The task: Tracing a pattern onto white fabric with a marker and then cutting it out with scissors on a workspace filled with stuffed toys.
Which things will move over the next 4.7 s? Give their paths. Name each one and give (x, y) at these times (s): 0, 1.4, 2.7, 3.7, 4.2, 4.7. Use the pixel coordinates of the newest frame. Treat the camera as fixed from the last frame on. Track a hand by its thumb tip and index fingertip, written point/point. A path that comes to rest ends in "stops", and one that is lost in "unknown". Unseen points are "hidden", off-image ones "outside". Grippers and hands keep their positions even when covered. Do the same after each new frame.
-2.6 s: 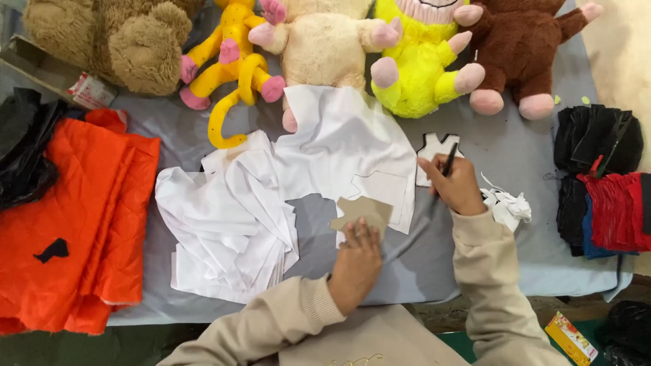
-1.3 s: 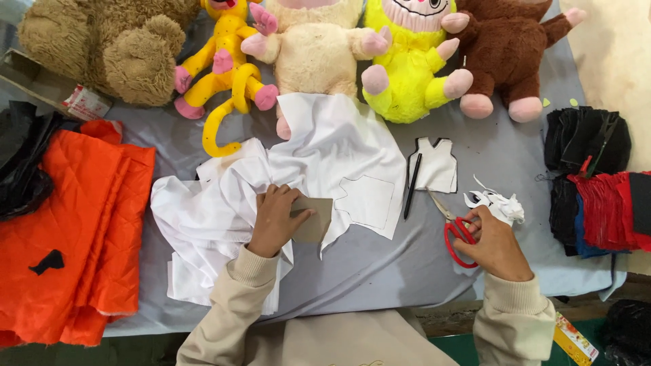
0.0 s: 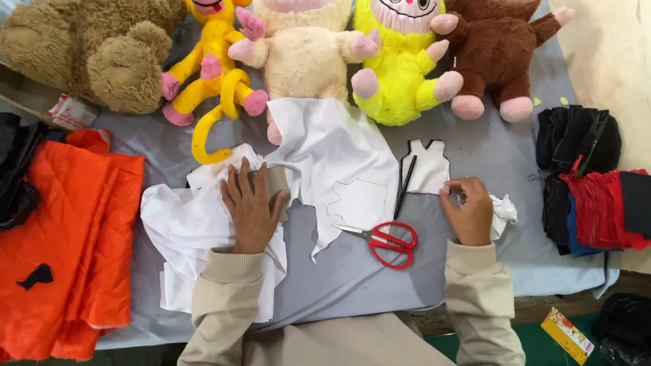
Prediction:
right hand: (441, 191)/(445, 186) (446, 177)/(457, 172) (423, 174)/(431, 166) (412, 186)/(404, 183) (411, 192)/(407, 188) (407, 200)/(403, 196)

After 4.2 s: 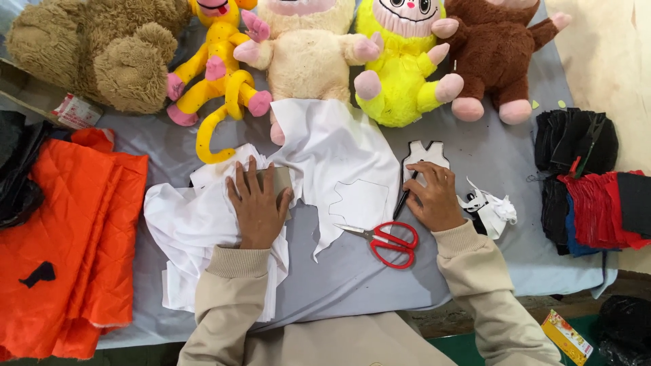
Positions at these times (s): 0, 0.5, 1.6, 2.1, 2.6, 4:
brown cardboard pattern template: (280, 183) (280, 183) (280, 183) (265, 179) (277, 194) (277, 194)
black marker pen: (405, 194) (404, 196) (421, 201) (434, 209) stops
red-handled scissors: (379, 239) (379, 239) (379, 239) (377, 239) (385, 238) (391, 245)
left hand: (290, 187)/(272, 166) (291, 186)/(272, 166) (290, 187)/(272, 167) (297, 194)/(289, 192) (325, 187)/(325, 189) (357, 201)/(355, 188)
right hand: (411, 193)/(407, 189) (407, 201)/(403, 197) (426, 210)/(427, 204) (390, 253)/(391, 236) (393, 259)/(397, 239) (389, 243)/(368, 251)

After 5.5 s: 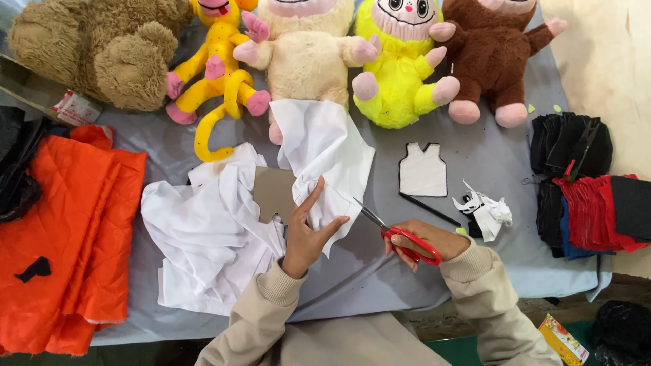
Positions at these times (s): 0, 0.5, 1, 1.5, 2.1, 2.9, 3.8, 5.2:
red-handled scissors: (394, 235) (393, 235) (394, 234) (386, 235) (378, 234) stops
left hand: (350, 218)/(323, 177) (344, 215)/(320, 174) (343, 215)/(320, 172) (350, 223)/(331, 178) (350, 222)/(328, 178) (349, 224)/(329, 176) (355, 229)/(334, 177) (357, 235)/(335, 178)
right hand: (389, 239)/(387, 258) (389, 240)/(396, 258) (397, 238)/(395, 257) (386, 236)/(387, 261) (375, 235)/(380, 259) (375, 234)/(384, 260) stops

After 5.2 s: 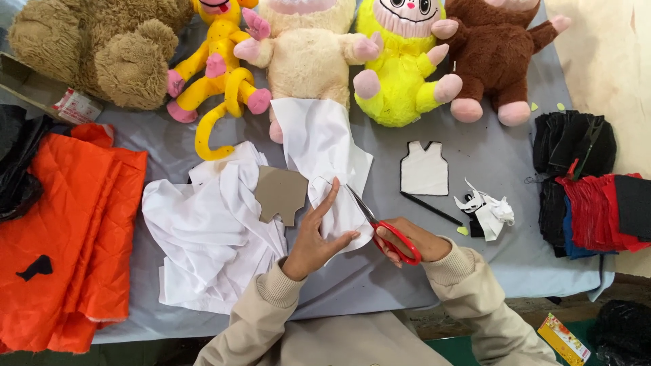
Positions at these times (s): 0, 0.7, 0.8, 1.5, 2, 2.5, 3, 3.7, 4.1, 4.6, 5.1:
white fabric sheet: (328, 165) (328, 165) (327, 165) (327, 164) (327, 165) (325, 162) (325, 163) (325, 164) (328, 167) (340, 182) (341, 181)
left hand: (359, 234)/(337, 176) (359, 237)/(340, 184) (358, 233)/(339, 182) (353, 225)/(335, 180) (356, 230)/(334, 179) (339, 217)/(318, 174) (333, 209)/(326, 182) (343, 219)/(324, 179) (343, 229)/(331, 181) (346, 244)/(350, 189) (347, 253)/(355, 191)
right hand: (377, 228)/(382, 251) (376, 227)/(383, 251) (378, 230)/(385, 252) (376, 230)/(379, 254) (377, 229)/(378, 254) (377, 231)/(384, 254) (376, 237)/(384, 259) (373, 238)/(376, 258) (380, 244)/(391, 261) (379, 247)/(400, 254) (376, 249)/(395, 255)

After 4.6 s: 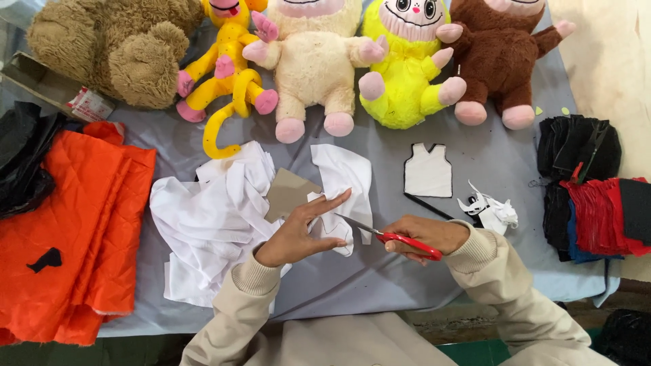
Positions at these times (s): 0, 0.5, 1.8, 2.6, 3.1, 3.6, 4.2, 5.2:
red-handled scissors: (389, 238) (383, 240) (374, 239) (382, 240) (376, 242) (378, 213) (373, 213) (415, 192)
white fabric sheet: (344, 181) (345, 180) (350, 179) (351, 178) (351, 178) (342, 176) (340, 171) (322, 166)
small white fabric piece with traced outline: hidden hidden hidden hidden hidden (313, 223) (327, 227) (356, 197)
left hand: (348, 242)/(353, 188) (349, 251)/(358, 191) (352, 239)/(354, 189) (337, 231)/(347, 186) (336, 238)/(341, 189) (317, 197)/(308, 156) (317, 186)/(317, 168) (324, 221)/(340, 216)
right hand: (382, 247)/(402, 254) (378, 248)/(397, 255) (369, 245)/(385, 258) (379, 246)/(395, 261) (373, 248)/(389, 259) (370, 221)/(379, 232) (343, 232)/(357, 225) (376, 202)/(387, 200)

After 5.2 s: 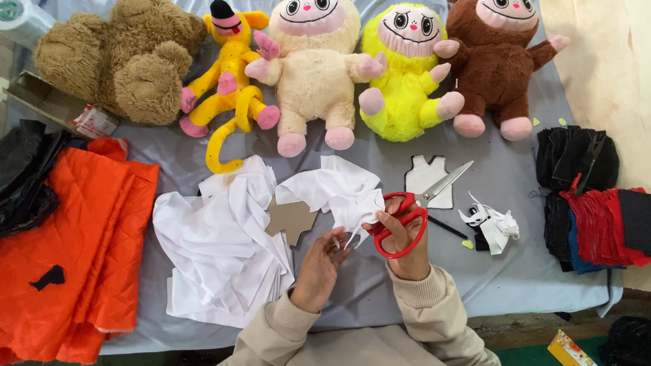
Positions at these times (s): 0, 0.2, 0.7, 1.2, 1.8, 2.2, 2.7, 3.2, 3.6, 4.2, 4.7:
red-handled scissors: (416, 205) (413, 208) (399, 212) (404, 205) (402, 200) (395, 198) (381, 223) (372, 252) (370, 255) (370, 250) (368, 249)
small white fabric piece with traced outline: (358, 210) (355, 212) (342, 224) (349, 230) (345, 233) (344, 223) (337, 211) (343, 203) stops
left hand: (326, 234)/(342, 229) (337, 226)/(358, 231) (308, 209)/(326, 207) (346, 244)/(336, 218) (346, 257)/(347, 242) (344, 246)/(365, 239) (345, 217)/(340, 202) (354, 213)/(346, 190) (354, 213)/(343, 189) stops
right hand: (378, 215)/(389, 213) (377, 220)/(389, 218) (363, 232)/(377, 224) (371, 216)/(384, 212) (369, 215)/(379, 209) (363, 214)/(374, 209) (377, 227)/(360, 234) (377, 265)/(356, 267) (373, 268)/(352, 274) (370, 260)/(362, 271) (372, 263)/(357, 268)

